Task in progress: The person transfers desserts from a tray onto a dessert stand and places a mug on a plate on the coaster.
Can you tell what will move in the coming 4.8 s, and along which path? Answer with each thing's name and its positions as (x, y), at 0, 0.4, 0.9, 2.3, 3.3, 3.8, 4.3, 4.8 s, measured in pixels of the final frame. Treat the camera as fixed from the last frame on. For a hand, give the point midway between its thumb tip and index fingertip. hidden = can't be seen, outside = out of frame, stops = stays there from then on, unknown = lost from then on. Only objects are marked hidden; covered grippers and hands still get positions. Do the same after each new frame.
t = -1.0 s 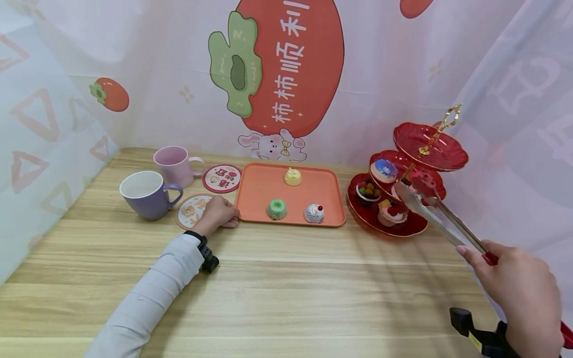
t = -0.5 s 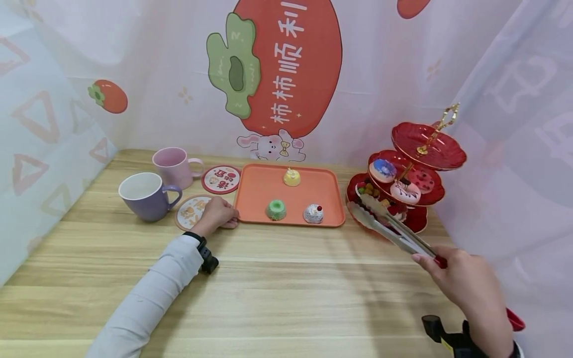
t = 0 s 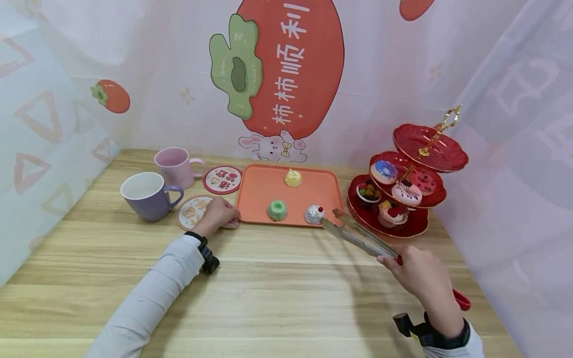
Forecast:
metal tongs with red handle: (376, 248) (365, 245) (363, 244) (384, 229) (431, 199) (464, 188) (472, 189) (471, 187)
white cake with red cherry: (314, 214) (314, 214) (314, 213) (329, 195) (369, 150) (400, 130) (412, 137) (409, 144)
right hand: (381, 259) (370, 256) (365, 257) (391, 238) (441, 215) (472, 205) (483, 206) (482, 206)

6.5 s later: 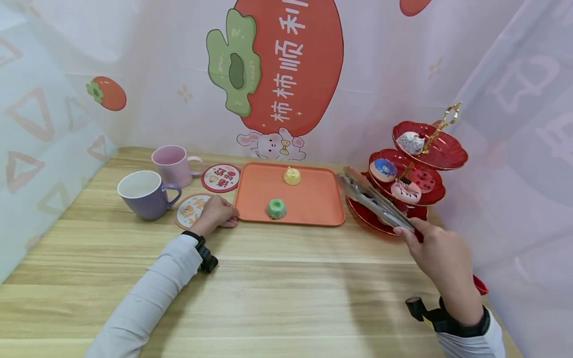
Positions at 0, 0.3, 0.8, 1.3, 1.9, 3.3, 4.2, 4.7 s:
metal tongs with red handle: (396, 217) (377, 223) (350, 235) (337, 231) (326, 230) (335, 233) (368, 223) (394, 218)
small green cake: (276, 208) (276, 208) (276, 208) (276, 208) (276, 208) (282, 208) (314, 188) (338, 172)
right hand: (401, 228) (384, 235) (356, 247) (341, 246) (328, 242) (338, 245) (376, 237) (405, 232)

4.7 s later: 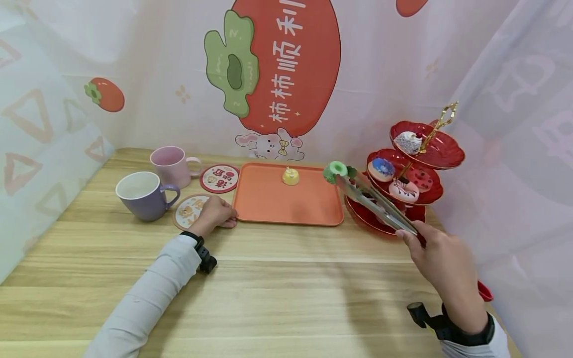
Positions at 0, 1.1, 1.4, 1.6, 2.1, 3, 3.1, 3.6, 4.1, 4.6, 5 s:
metal tongs with red handle: (392, 218) (469, 214) (485, 214) (490, 212) (505, 203) (500, 186) (498, 184) (500, 186) (502, 193) (478, 199) (449, 200)
small green cake: (336, 172) (402, 148) (417, 145) (423, 144) (445, 142) (443, 136) (437, 144) stops
right hand: (403, 231) (485, 232) (495, 236) (501, 236) (520, 223) (512, 203) (511, 203) (511, 205) (514, 214) (492, 220) (460, 218)

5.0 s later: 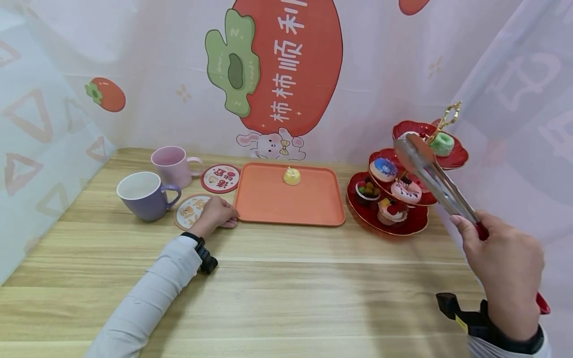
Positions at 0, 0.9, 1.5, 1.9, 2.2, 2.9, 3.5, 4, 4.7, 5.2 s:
metal tongs with red handle: (453, 201) (386, 207) (353, 204) (341, 205) (333, 203) (327, 200) (328, 200) (337, 205) (363, 214) (384, 219)
small yellow cake: (292, 176) (292, 176) (292, 176) (292, 176) (292, 176) (292, 175) (292, 174) (294, 178) (315, 182) (330, 180)
right hand: (464, 220) (391, 219) (356, 217) (341, 216) (333, 214) (327, 210) (330, 212) (337, 217) (368, 221) (390, 229)

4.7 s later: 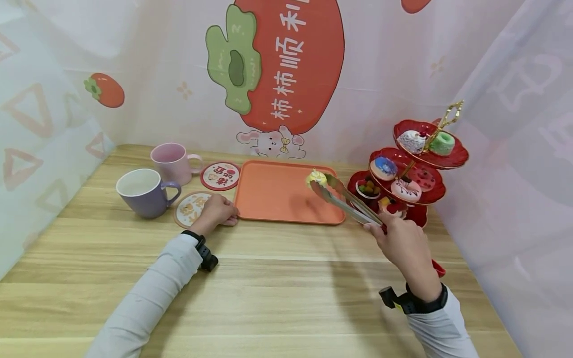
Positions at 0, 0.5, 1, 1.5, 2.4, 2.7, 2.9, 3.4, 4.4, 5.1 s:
metal tongs with red handle: (364, 213) (384, 218) (414, 220) (455, 224) (485, 210) (496, 205) (499, 201) (502, 199) (498, 198) (507, 201)
small yellow cake: (316, 180) (331, 178) (352, 173) (386, 163) (421, 149) (433, 144) (437, 145) (444, 147) (437, 152) (438, 152)
right hand: (369, 220) (391, 228) (421, 235) (462, 239) unknown

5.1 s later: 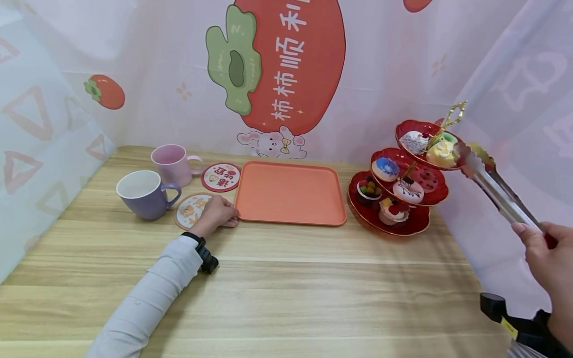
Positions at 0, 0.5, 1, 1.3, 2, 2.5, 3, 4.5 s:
metal tongs with red handle: (511, 204) (510, 201) (470, 194) (426, 193) (373, 202) (348, 204) (326, 203) (309, 200)
right hand: (528, 227) (526, 225) (483, 215) (433, 208) (373, 216) (348, 213) (325, 210) (309, 209)

